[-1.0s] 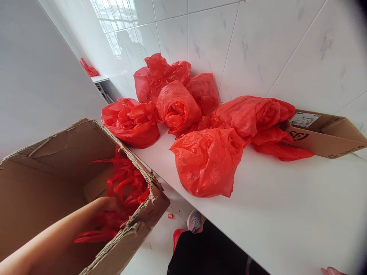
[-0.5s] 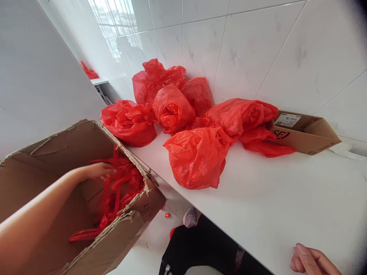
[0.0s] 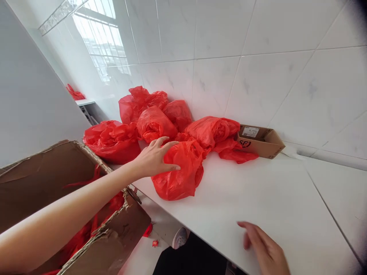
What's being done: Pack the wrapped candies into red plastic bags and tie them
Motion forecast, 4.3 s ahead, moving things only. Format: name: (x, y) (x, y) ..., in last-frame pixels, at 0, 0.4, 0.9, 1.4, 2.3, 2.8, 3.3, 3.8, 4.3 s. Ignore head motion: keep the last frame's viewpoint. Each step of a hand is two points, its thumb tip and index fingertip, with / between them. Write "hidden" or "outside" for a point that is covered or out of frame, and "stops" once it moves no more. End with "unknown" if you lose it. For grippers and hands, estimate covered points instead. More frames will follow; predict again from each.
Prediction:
red plastic bag: hidden (195, 154) (227, 166) (285, 208) (281, 218) (285, 243) (335, 256) (304, 247) (293, 260)
bundle of red plastic bags: (179, 171) (173, 175) (180, 168) (179, 163) stops
left hand: (178, 166)/(176, 144) (174, 180)/(175, 156) (173, 158)/(183, 144) (206, 178)/(207, 180) (285, 260)/(282, 227) (224, 199)/(219, 198) (249, 223)/(254, 218) (232, 187)/(237, 187) (275, 226)/(244, 182)

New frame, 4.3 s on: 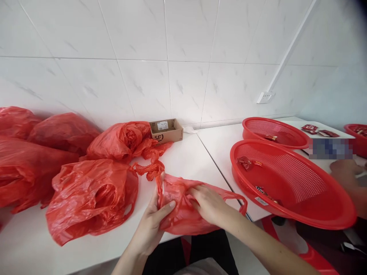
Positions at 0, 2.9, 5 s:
red packet with black lettering: (261, 191) (224, 166) (180, 208)
dark red candy packet: (244, 163) hidden (199, 175)
right hand: (198, 202)/(186, 198) (226, 172)/(221, 165) (200, 172)/(198, 171)

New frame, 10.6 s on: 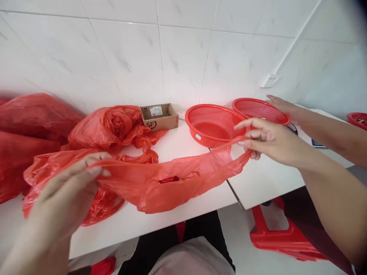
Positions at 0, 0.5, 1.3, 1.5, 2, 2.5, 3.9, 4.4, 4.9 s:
red plastic bag: (172, 183) (180, 172) (167, 181) (162, 175) (172, 167) (164, 180) (187, 200) (188, 207) (180, 198)
left hand: (104, 165)/(109, 170) (112, 114)/(122, 123) (181, 120)/(179, 143) (177, 124)/(174, 140) (165, 154)/(175, 157) (136, 157)/(148, 154) (166, 186)/(171, 186) (177, 195)/(185, 185) (156, 191)/(161, 196)
right hand: (236, 145)/(231, 134) (234, 109)/(236, 112) (185, 131)/(174, 125) (189, 129)/(185, 122) (178, 132)/(169, 131) (195, 148)/(203, 159) (204, 177)/(198, 172) (191, 184)/(186, 183) (209, 169)/(210, 179)

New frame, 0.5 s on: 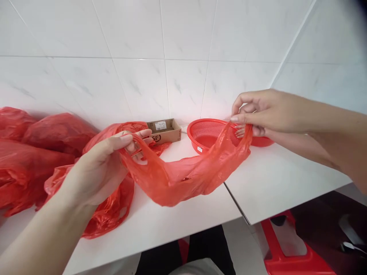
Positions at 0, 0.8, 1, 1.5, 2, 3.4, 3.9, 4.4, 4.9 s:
red plastic bag: (183, 180) (172, 188) (168, 183) (176, 176) (169, 188) (191, 212) (192, 221) (184, 211) (178, 213)
left hand: (132, 133)/(139, 139) (184, 135)/(182, 154) (181, 139)/(178, 152) (170, 164)/(179, 167) (145, 167)/(155, 164) (170, 197)/(175, 197) (181, 207)/(188, 197) (160, 201)/(165, 207) (140, 223)/(145, 225)
right hand: (228, 125)/(231, 127) (187, 144)/(178, 139) (190, 143)/(187, 137) (181, 145)/(174, 145) (197, 159)/(204, 169) (207, 188)/(201, 184) (194, 195)/(190, 195) (211, 180)/(213, 191) (212, 180)/(215, 191)

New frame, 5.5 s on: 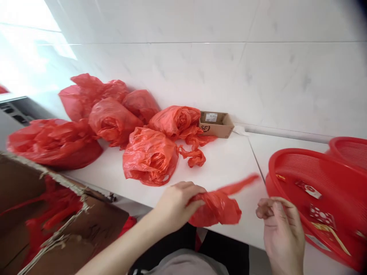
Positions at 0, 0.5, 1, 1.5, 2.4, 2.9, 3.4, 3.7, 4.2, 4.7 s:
red plastic bag: (217, 207) (135, 225) (4, 253) hidden hidden hidden hidden hidden hidden hidden
red plastic bag: (194, 157) (194, 157) (194, 157) (197, 152) (219, 188) (219, 199) (215, 180) (213, 170) (208, 191) (207, 190)
red packet with gold border: (328, 235) (328, 235) (328, 235) (328, 235) (328, 235) (328, 235) (328, 235) (328, 235) (328, 235) (327, 218)
right hand: (275, 202)/(272, 201) (230, 201)/(232, 201) (227, 200)/(230, 200) (228, 200)/(228, 201) (258, 177)/(250, 180) (244, 177)/(244, 183) (249, 180)/(253, 176) (219, 185)/(215, 178) (227, 199)/(219, 186) (297, 191)/(277, 178)

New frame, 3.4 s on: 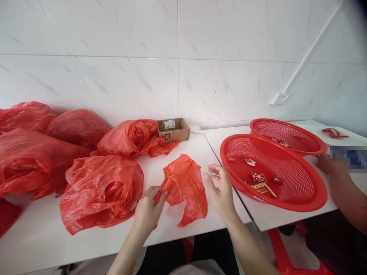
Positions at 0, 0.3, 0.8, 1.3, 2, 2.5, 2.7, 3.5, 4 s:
red plastic bag: (185, 186) (180, 176) (179, 200) (180, 198) (185, 203) (190, 208) (189, 209) (193, 210) (195, 210)
red packet with gold border: (263, 189) (263, 189) (263, 189) (259, 178) (254, 162) (208, 194) (207, 201) stops
red packet with white dots: (259, 177) (259, 177) (259, 177) (259, 177) (259, 177) (259, 177) (259, 177) (243, 180) (232, 182)
left hand: (165, 190)/(166, 195) (164, 188)/(165, 191) (156, 182)/(159, 172) (151, 194)/(151, 180) (161, 204)/(157, 185) (171, 203)/(170, 184) (171, 202)/(169, 183) unknown
right hand: (206, 176)/(209, 171) (188, 190)/(184, 184) (192, 204)/(184, 193) (235, 172)/(224, 166) (253, 158)/(258, 162) (216, 185)/(221, 192) (219, 185)/(212, 181) unknown

